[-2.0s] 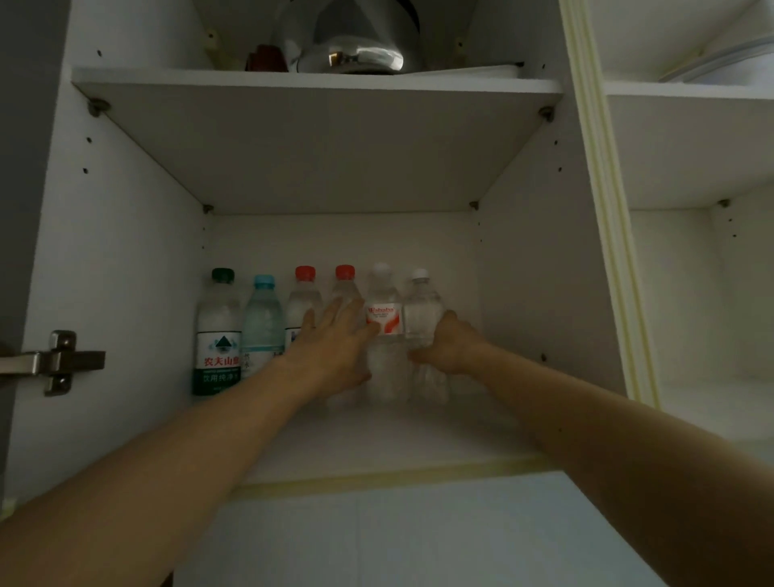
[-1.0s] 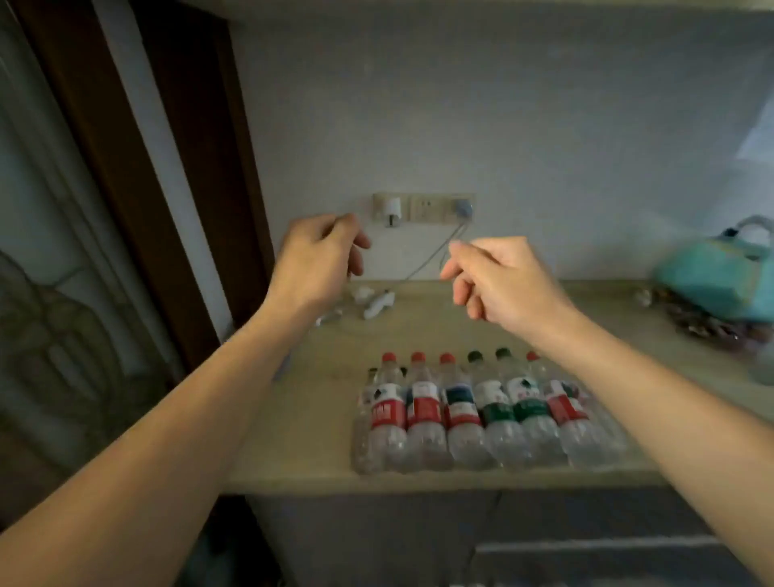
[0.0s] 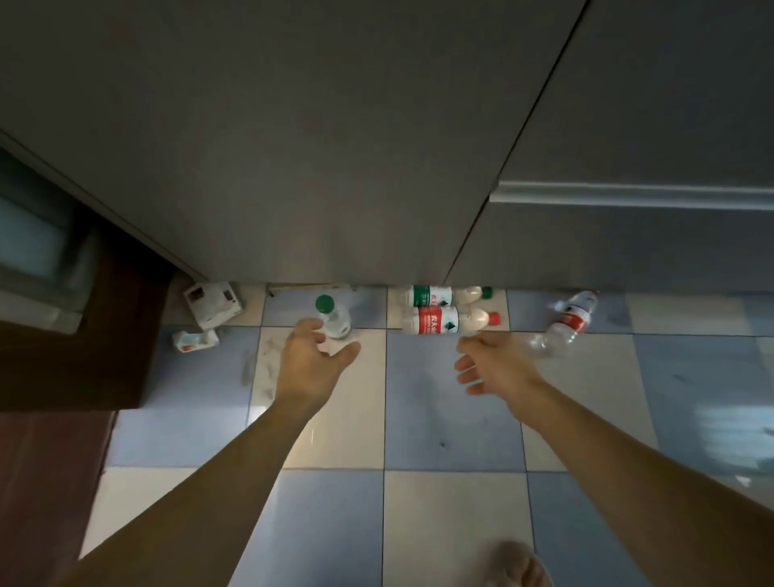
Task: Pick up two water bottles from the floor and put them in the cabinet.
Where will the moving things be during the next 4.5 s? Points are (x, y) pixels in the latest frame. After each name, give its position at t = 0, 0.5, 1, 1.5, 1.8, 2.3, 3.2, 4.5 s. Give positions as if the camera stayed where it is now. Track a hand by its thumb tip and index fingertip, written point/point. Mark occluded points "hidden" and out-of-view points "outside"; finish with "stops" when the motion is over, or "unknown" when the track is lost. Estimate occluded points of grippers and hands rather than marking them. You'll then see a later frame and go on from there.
green-capped water bottle with green and white label: (334, 318) (337, 318) (339, 318) (336, 315) (336, 313) (289, 312) hidden hidden
red-capped water bottle with red and white label: (446, 321) (446, 321) (440, 312) (426, 321) (425, 316) (371, 304) hidden hidden
left hand: (358, 343)/(325, 324) (358, 319)/(327, 301) (360, 320)/(330, 301) (360, 324)/(328, 304) (359, 327)/(332, 307) (331, 336)/(276, 299) unknown
right hand: (461, 344)/(457, 352) (456, 301)/(460, 315) (434, 305)/(461, 286) (408, 334)/(433, 302) (403, 335)/(421, 310) (348, 343)/(370, 296) unknown

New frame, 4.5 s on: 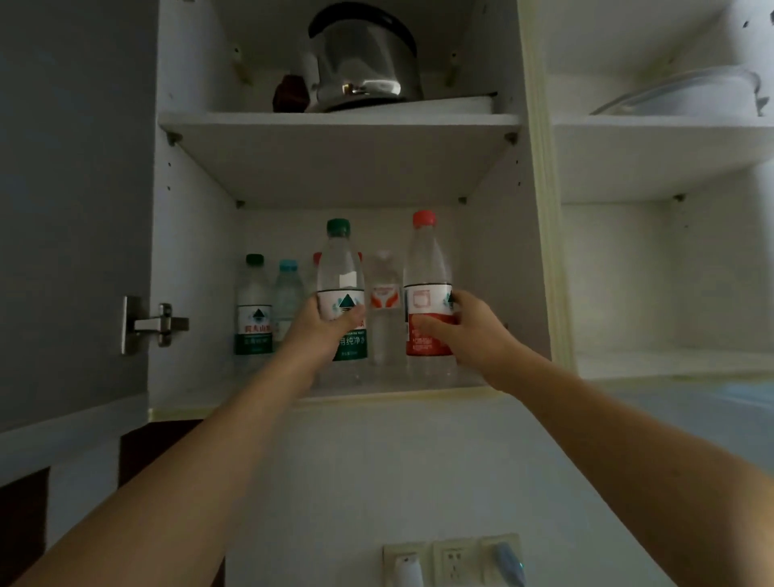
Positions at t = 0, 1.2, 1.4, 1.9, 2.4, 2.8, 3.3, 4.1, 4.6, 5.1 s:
left hand: (364, 306)/(346, 299) outside unknown
right hand: (414, 318)/(424, 304) outside unknown

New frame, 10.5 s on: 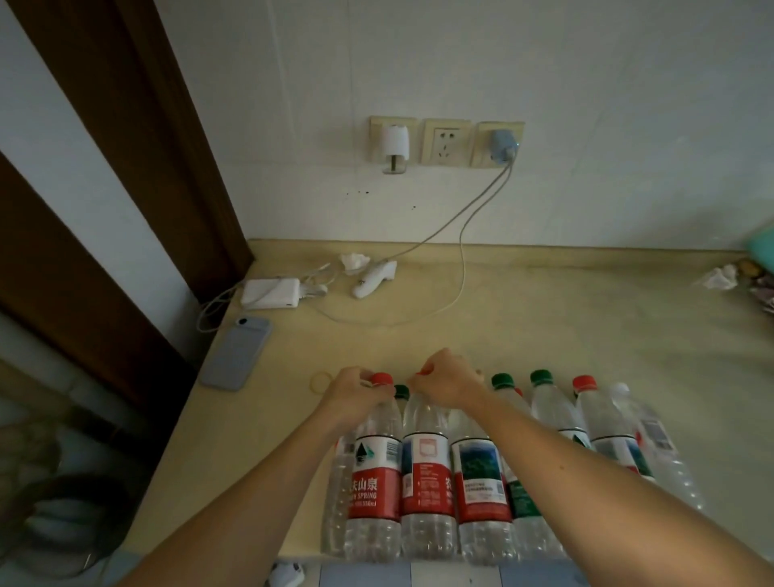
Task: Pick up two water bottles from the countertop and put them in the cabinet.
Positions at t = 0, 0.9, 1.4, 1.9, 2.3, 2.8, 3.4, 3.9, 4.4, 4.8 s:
red-capped water bottle with red and white label: (376, 470) (386, 306) (381, 307) (372, 312) (322, 202) hidden hidden hidden hidden hidden
red-capped water bottle with red and white label: (427, 472) (435, 301) (427, 300) (420, 308) (425, 207) hidden hidden hidden hidden hidden
left hand: (396, 386)/(383, 378) (386, 286)/(381, 262) (390, 303)/(376, 278) (392, 338)/(375, 315) (352, 231)/(320, 198) unknown
right hand: (412, 379)/(425, 391) (422, 285)/(426, 271) (414, 306)/(425, 271) (406, 342)/(416, 313) (392, 269)/(411, 225) unknown

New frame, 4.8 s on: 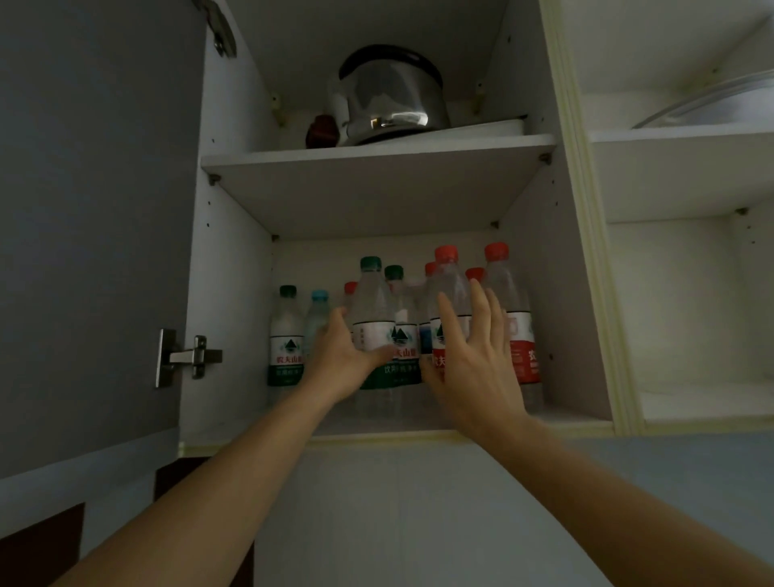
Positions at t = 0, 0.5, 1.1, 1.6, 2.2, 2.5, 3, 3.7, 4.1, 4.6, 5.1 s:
green-capped water bottle with green and white label: (403, 338) (403, 338) (403, 338) (403, 338) (398, 334) (388, 338) (331, 340) (313, 343) (304, 330) stops
green-capped water bottle with green and white label: (375, 338) (334, 338) (282, 343) (262, 343) stops
red-capped water bottle with red and white label: (450, 329) (450, 329) (450, 329) (450, 329) (450, 329) (450, 329) (450, 329) (450, 329) (450, 329) (459, 331) (348, 338)
red-capped water bottle with red and white label: (512, 327) (512, 327) (512, 327) (512, 327) (512, 327) (512, 327) (512, 327) (512, 327) (512, 327) (506, 328) (391, 334)
left hand: (397, 347)/(354, 306) (358, 358)/(330, 321) (323, 389)/(322, 335) (296, 389)/(295, 338) (420, 345)/(392, 310) (410, 346)/(384, 314) (356, 366)/(338, 292) (336, 390)/(334, 340) (390, 359)/(375, 315) (474, 341)/(451, 319) (366, 354)/(351, 335)
right hand: (423, 357)/(441, 295) (434, 371)/(455, 299) (434, 366)/(471, 295) (438, 364)/(497, 297) (440, 366)/(466, 296) (444, 365)/(468, 296) (440, 364)/(474, 295) (449, 364)/(475, 300) (478, 347)/(519, 310) (488, 352)/(500, 332) (380, 370)/(392, 344)

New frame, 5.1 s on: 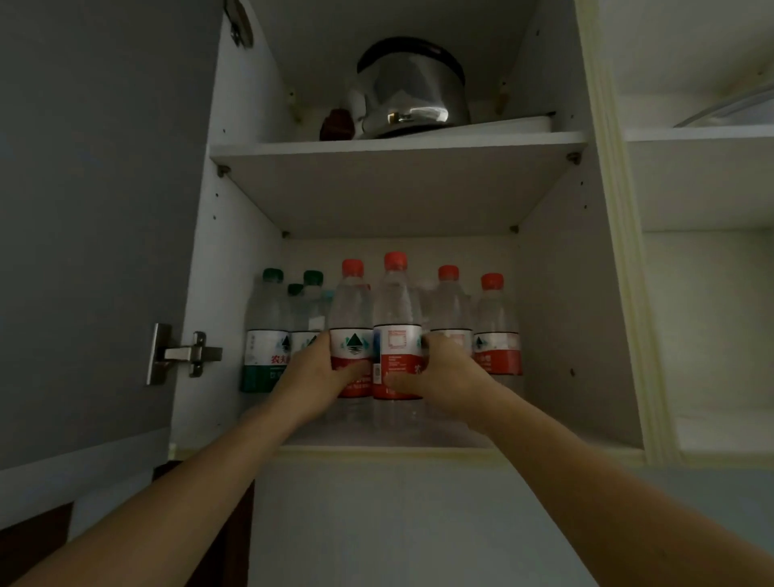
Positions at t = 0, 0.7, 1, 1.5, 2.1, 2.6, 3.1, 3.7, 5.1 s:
red-capped water bottle with red and white label: (450, 336) (450, 336) (450, 336) (450, 336) (450, 336) (450, 336) (453, 342) (435, 342) (436, 346)
red-capped water bottle with red and white label: (497, 341) (497, 341) (497, 341) (497, 341) (497, 341) (497, 341) (492, 344) (472, 344) (474, 347)
red-capped water bottle with red and white label: (398, 340) (385, 342) (382, 343) (390, 340) stops
left hand: (371, 360)/(356, 338) (360, 406)/(349, 309) (361, 407)/(349, 315) (357, 405)/(345, 318) (356, 405)/(346, 317) (440, 368)/(426, 287) (469, 357)/(464, 284) (452, 340)/(446, 278) (443, 375)/(446, 290)
right hand: (384, 379)/(399, 350) (375, 393)/(412, 295) (374, 391)/(410, 303) (391, 394)/(387, 300) (381, 395)/(385, 304) (483, 367)/(508, 331) (490, 389)/(505, 297) (470, 391)/(486, 305) (456, 384)/(451, 365)

